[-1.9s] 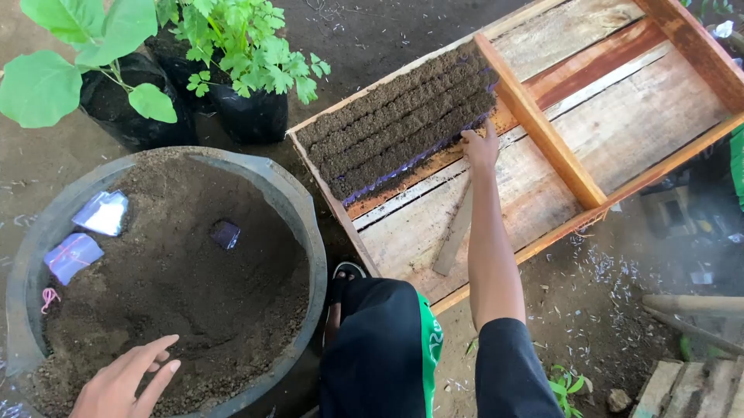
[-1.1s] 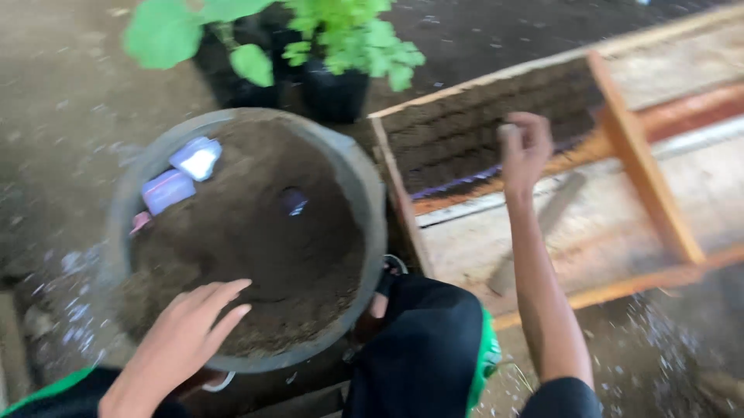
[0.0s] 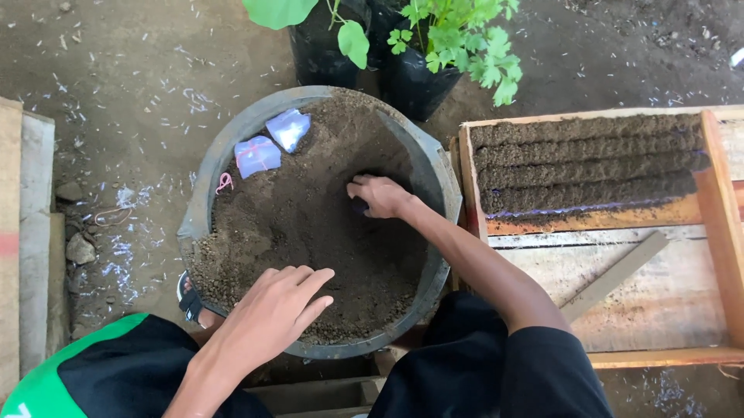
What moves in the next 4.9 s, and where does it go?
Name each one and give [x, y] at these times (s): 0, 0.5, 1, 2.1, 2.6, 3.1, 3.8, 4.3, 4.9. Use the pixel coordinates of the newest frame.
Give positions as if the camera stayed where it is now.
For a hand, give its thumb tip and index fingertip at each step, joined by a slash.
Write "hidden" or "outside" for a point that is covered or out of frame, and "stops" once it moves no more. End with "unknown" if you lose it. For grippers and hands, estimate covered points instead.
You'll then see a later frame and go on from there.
small soil-filled plastic bag: [362, 204] [366, 206] [371, 208] [709, 175] [707, 183] [708, 184] [701, 183] [699, 178] hidden
left hand: [326, 302]/[332, 275] [326, 302]/[331, 275] [315, 306]/[323, 276] [247, 272]/[245, 252] [240, 273]/[239, 250] [259, 296]/[259, 271] [270, 292]/[262, 272] [277, 289]/[272, 268] [306, 304]/[308, 269]
right hand: [365, 209]/[354, 196] [367, 213]/[350, 210] [377, 209]/[372, 201] [696, 193]/[703, 194] [687, 194]/[697, 184] [699, 190]/[710, 179] [698, 206]/[713, 170] [700, 207]/[711, 171] [726, 178]/[736, 161]

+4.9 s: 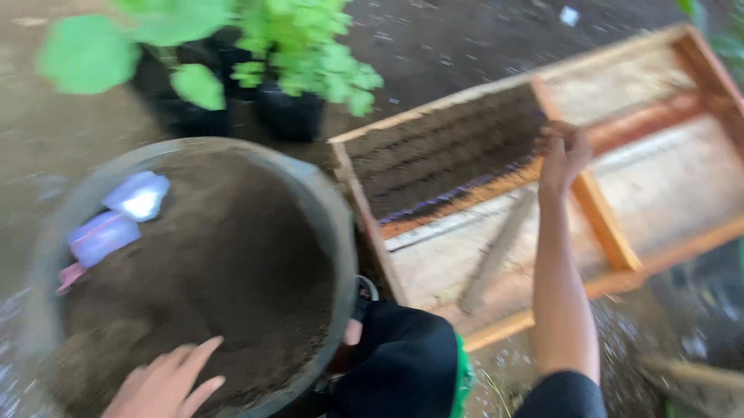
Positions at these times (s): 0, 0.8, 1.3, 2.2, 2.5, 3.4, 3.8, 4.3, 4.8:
small clear plastic seedling bag: hidden hidden [154, 188] [157, 255] [162, 261] [149, 270] [156, 260] [147, 262] [165, 286]
left hand: [221, 380]/[217, 339] [230, 327]/[225, 296] [220, 321]/[218, 291] [139, 265]/[148, 265] [140, 270]/[153, 271] [136, 263]/[153, 271] [137, 261]/[160, 275] [151, 270]/[144, 264] [163, 287]/[166, 307]
right hand: [555, 140]/[557, 124] [161, 196]/[147, 182] [154, 191]/[151, 189] [165, 252]/[165, 247] [165, 258]/[165, 260] [146, 271]/[161, 280] [145, 248]/[174, 275] [155, 270]/[158, 268] [177, 288]/[164, 293]

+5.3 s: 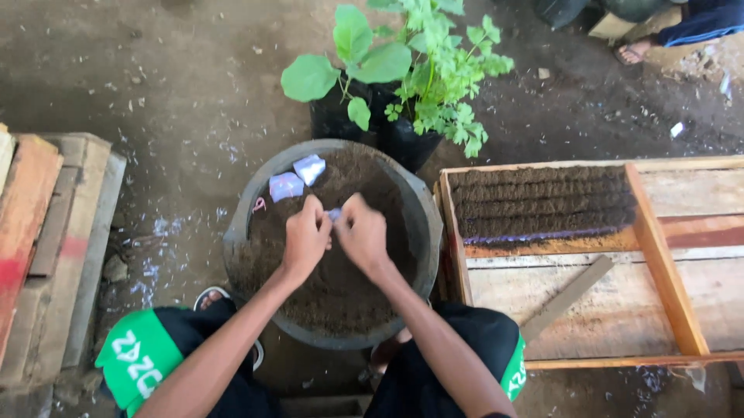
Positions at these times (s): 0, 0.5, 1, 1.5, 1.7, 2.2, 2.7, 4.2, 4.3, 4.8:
small clear plastic seedling bag: [334, 215] [330, 215] [341, 221] [348, 232] [345, 229] [334, 231] [328, 236] [338, 217] [338, 221] [340, 238]
left hand: [323, 218]/[317, 226] [321, 217]/[316, 222] [328, 219]/[326, 227] [339, 240]/[340, 232] [341, 241]/[342, 234] [329, 232]/[329, 231] [329, 223]/[329, 231] [335, 219]/[336, 220] [340, 233]/[340, 209] [359, 250]/[358, 238]
right hand: [344, 215]/[349, 222] [350, 217]/[371, 206] [330, 270]/[334, 254] [354, 234]/[352, 228] [351, 229]/[348, 224] [343, 236]/[337, 227] [333, 243]/[333, 234] [354, 217]/[339, 215] [355, 220]/[341, 219] [359, 235]/[350, 237]

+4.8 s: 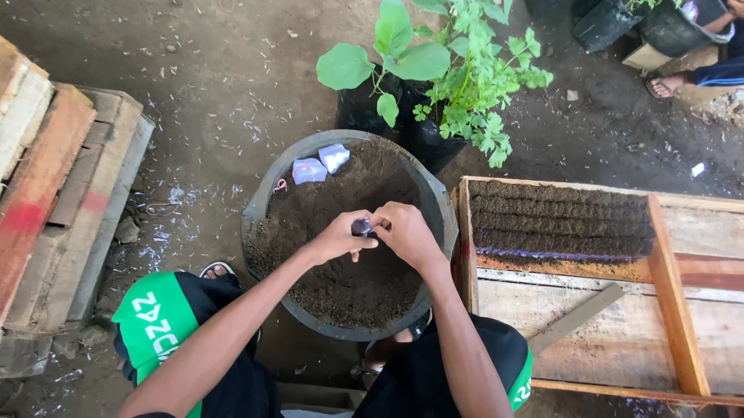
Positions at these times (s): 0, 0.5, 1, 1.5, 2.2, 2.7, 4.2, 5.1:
small clear plastic seedling bag: [362, 228] [343, 225] [336, 230] [341, 237] [347, 238] [342, 220] [345, 230] [333, 243]
left hand: [377, 243]/[378, 231] [350, 235]/[350, 231] [334, 238]/[337, 234] [341, 253]/[339, 248] [351, 254]/[342, 250] [359, 232]/[359, 222] [352, 244]/[353, 236] [338, 255]/[350, 240]
right hand: [381, 227]/[372, 228] [377, 208]/[369, 203] [332, 262]/[348, 250] [355, 232]/[350, 227] [354, 232]/[346, 221] [379, 209]/[375, 206] [364, 227]/[356, 215] [346, 247]/[339, 239]

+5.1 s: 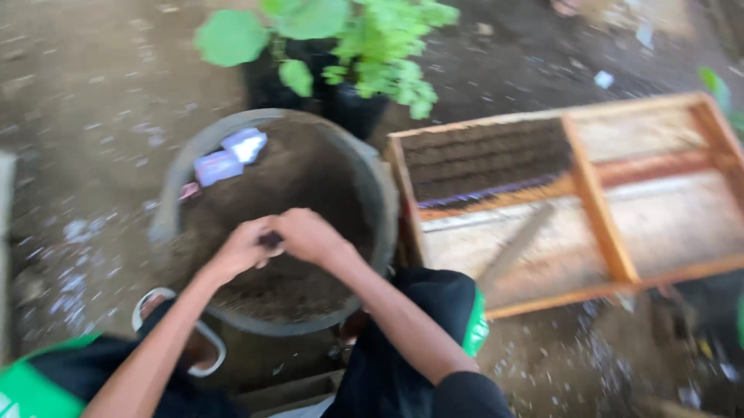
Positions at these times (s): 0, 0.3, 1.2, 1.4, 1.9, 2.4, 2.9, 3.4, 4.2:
flat wooden slat: [515, 247] [515, 247] [515, 247] [515, 247] [515, 247] [515, 247] [515, 247] [515, 247] [536, 234]
small clear plastic seedling bag: [270, 240] [273, 233] [576, 185] [571, 177] [572, 176] [574, 176] [571, 169] [566, 164] hidden
left hand: [279, 251]/[288, 232] [277, 242]/[279, 230] [307, 237]/[307, 239] [311, 244]/[312, 247] [294, 268]/[299, 260] [297, 271]/[302, 263] [294, 272]/[300, 264] [298, 271]/[302, 263] [312, 263]/[313, 257]
right hand: [284, 241]/[275, 235] [285, 235]/[280, 229] [572, 189]/[576, 192] [572, 183]/[571, 183] [566, 185]/[582, 177] [570, 183]/[585, 182] [572, 175]/[580, 171] [552, 178]/[578, 173] [535, 229]/[538, 233]

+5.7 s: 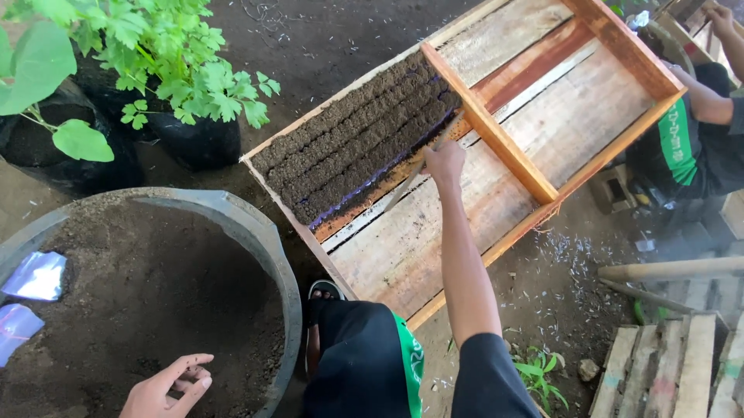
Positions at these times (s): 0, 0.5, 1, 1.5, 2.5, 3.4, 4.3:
flat wooden slat: [423, 166] [427, 155] [411, 149] [397, 164] [367, 185] [376, 189] [446, 227]
left hand: [208, 374]/[211, 359] [208, 376]/[211, 360] [208, 379]/[212, 363] [203, 382]/[207, 368] [203, 397]/[211, 375] [206, 391]/[211, 369] [162, 379]/[161, 358]
right hand: [426, 154]/[426, 160] [426, 156]/[427, 162] [421, 145]/[420, 147] [398, 161]/[405, 156] [365, 186]/[380, 199] [365, 194]/[374, 202] [466, 109]/[467, 109]

